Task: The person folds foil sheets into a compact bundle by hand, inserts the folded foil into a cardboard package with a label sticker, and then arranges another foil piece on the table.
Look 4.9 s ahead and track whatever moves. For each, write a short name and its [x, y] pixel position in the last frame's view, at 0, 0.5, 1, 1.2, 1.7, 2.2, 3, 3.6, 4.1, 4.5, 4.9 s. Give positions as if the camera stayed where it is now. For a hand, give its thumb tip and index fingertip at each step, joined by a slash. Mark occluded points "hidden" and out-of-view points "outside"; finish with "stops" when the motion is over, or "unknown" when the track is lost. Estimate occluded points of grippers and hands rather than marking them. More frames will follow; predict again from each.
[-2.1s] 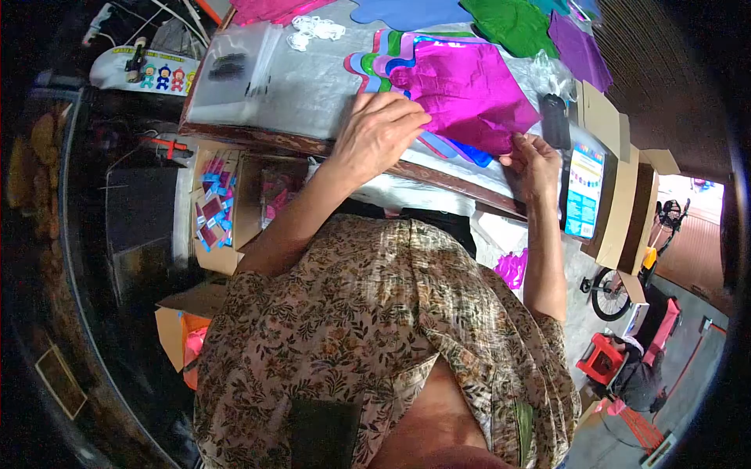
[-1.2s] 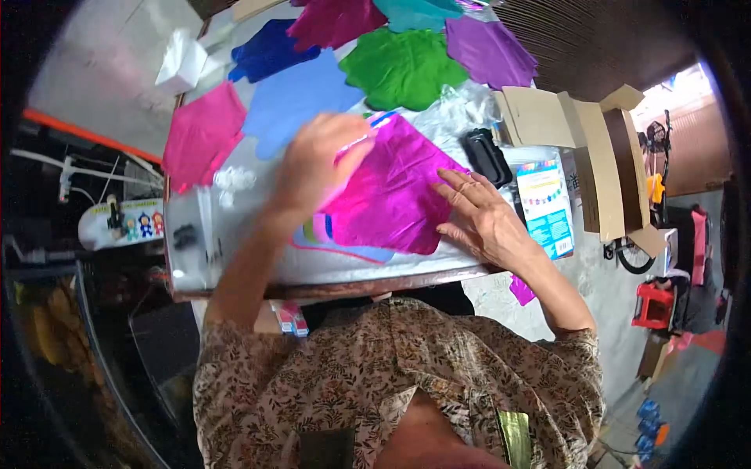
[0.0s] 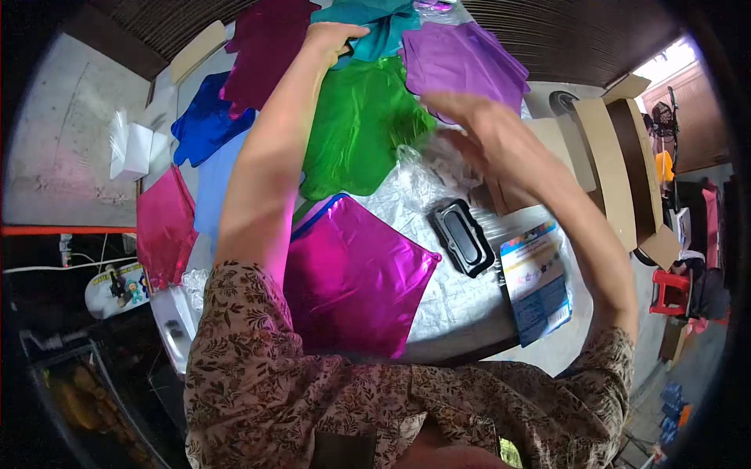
stack of multicolored foil sheets: [350, 279] [350, 279] [350, 279] [350, 279] [350, 279] [350, 279] [350, 279] [323, 273] [316, 274] stops
teal foil sheet: [370, 26] [367, 24] [206, 25] [254, 87] [390, 451] [349, 325] [333, 314] [309, 352] [283, 356] stops
left hand: [364, 27]/[362, 27] outside outside [252, 62]/[263, 39] [355, 370]/[363, 366] [201, 316]/[197, 307] [214, 313]/[215, 298] [239, 324]/[230, 298] [241, 326]/[228, 302] [249, 329]/[237, 302] [244, 322]/[233, 298]
right hand: [450, 132]/[429, 98] [364, 69]/[365, 51] [359, 72]/[362, 52] [375, 66]/[356, 82] [540, 292]/[477, 282] [423, 300]/[434, 303] [419, 309]/[425, 305] [434, 281]/[408, 242] [400, 286]/[379, 247] [396, 284]/[376, 241] [400, 289]/[373, 251]

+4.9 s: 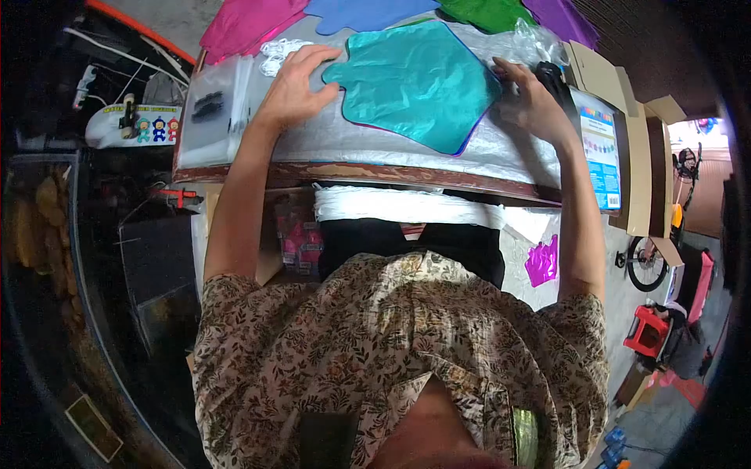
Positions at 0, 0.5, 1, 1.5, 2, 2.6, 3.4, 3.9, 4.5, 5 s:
stack of multicolored foil sheets: [413, 87] [415, 83] [413, 85] [412, 87] [416, 92] [415, 86] [418, 85] [424, 93] [423, 73] [421, 77]
teal foil sheet: [413, 86] [418, 82] [414, 84] [411, 86] [417, 91] [409, 87] [414, 87] [422, 95] [420, 71] [407, 76]
left hand: [331, 85]/[338, 53] [339, 84]/[342, 56] [333, 97]/[337, 60] [337, 90]/[346, 64] [343, 89]/[351, 72] [328, 99]/[330, 79] [334, 111]/[331, 96] [354, 123]/[362, 110] [359, 111]/[358, 106] [356, 109]/[352, 92]
right hand: [506, 105]/[497, 59] [509, 98]/[507, 66] [502, 75]/[495, 59] [503, 76]/[492, 60] [509, 100]/[498, 69] [507, 94]/[498, 69] [508, 92]/[499, 67] [493, 116]/[473, 101] [493, 118]/[478, 99] [487, 110]/[475, 100]

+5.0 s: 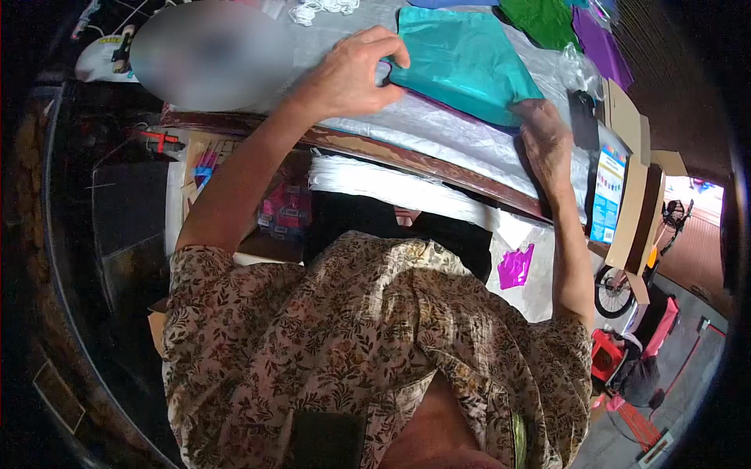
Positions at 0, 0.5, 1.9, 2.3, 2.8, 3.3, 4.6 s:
stack of multicolored foil sheets: [460, 67] [467, 75] [485, 70] [485, 71] [499, 74] [486, 71] [491, 77]
teal foil sheet: [460, 64] [467, 47] [481, 44] [481, 45] [498, 47] [475, 42] hidden
left hand: [398, 83]/[398, 64] [411, 82]/[393, 75] [416, 70]/[408, 51] [413, 68]/[412, 60] [481, 95]/[480, 84] [480, 95]/[477, 84] [467, 57]/[468, 38]
right hand: [526, 122]/[518, 110] [526, 124]/[527, 122] [487, 147]/[499, 93] unknown

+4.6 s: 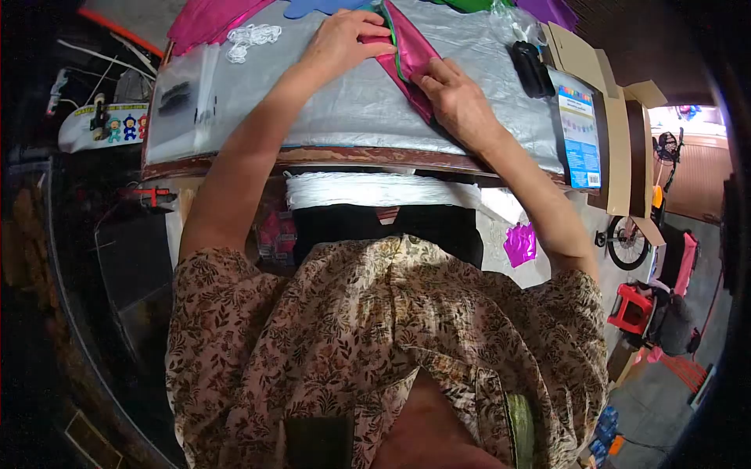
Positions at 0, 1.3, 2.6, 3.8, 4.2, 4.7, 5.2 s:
stack of multicolored foil sheets: [414, 56] [414, 65] stops
left hand: [387, 46]/[385, 28] [400, 29]/[400, 5] [391, 95]/[408, 81] [388, 96]/[406, 85] [388, 94]/[406, 86] [383, 77]/[394, 72] [384, 81]/[391, 75]
right hand: [433, 91]/[416, 74] [426, 99]/[405, 77] [413, 13]/[429, 14] [456, 93]/[449, 51] [456, 92]/[438, 74] [461, 91]/[436, 74] [458, 86]/[438, 69]

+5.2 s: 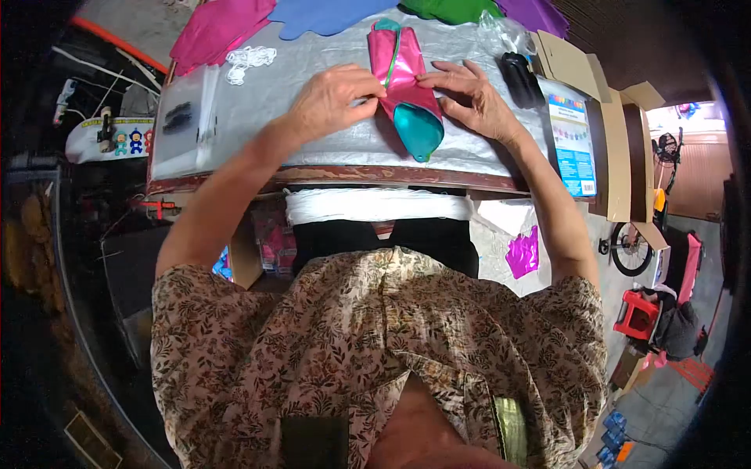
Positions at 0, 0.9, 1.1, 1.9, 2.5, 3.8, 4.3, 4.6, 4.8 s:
stack of multicolored foil sheets: [404, 87] [390, 51] [393, 49] [378, 65] [393, 113] [426, 148] [444, 168] [440, 171] [436, 166]
left hand: [372, 101]/[378, 94] [379, 68]/[363, 74] [380, 65]/[357, 65] [368, 52]/[369, 48] [383, 80]/[393, 76] [407, 152]/[424, 137] [424, 126]/[441, 127] stops
right hand: [445, 102]/[425, 85] [416, 69]/[423, 71] [416, 70]/[422, 72] [417, 83]/[418, 87] [443, 147]/[446, 145] [467, 145]/[466, 144] [479, 161]/[481, 158] [475, 164]/[473, 155] [484, 145]/[477, 133]

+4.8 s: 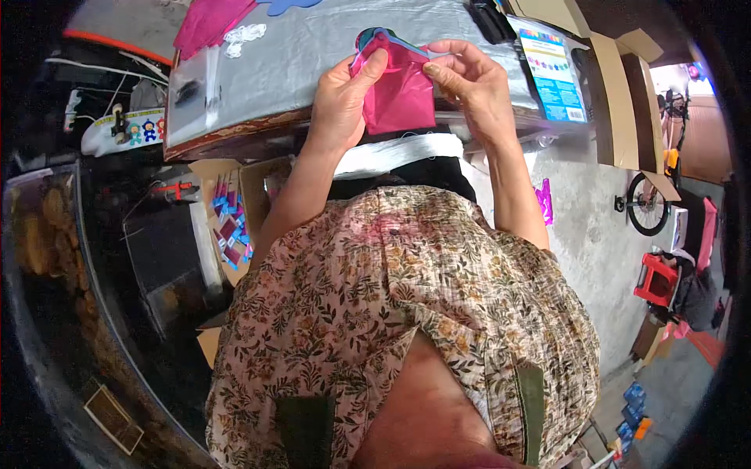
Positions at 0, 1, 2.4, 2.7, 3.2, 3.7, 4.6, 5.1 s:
stack of multicolored foil sheets: [395, 84] [366, 20] [367, 44] [368, 44] [369, 44] [366, 42] [363, 38] [357, 58]
left hand: [377, 54]/[390, 53] [336, 21]/[339, 12] [355, 61]/[344, 64] [355, 62]/[341, 68] [356, 63]/[341, 65] [354, 66]/[342, 66] [343, 61]/[339, 59] [325, 19]/[347, 20]
right hand: [434, 61]/[429, 54] [405, 19]/[403, 11] [395, 49]/[404, 52] [396, 51]/[402, 54] [401, 51]/[411, 53] [392, 65]/[376, 52] [382, 57]/[378, 47] [378, 43]/[380, 44]

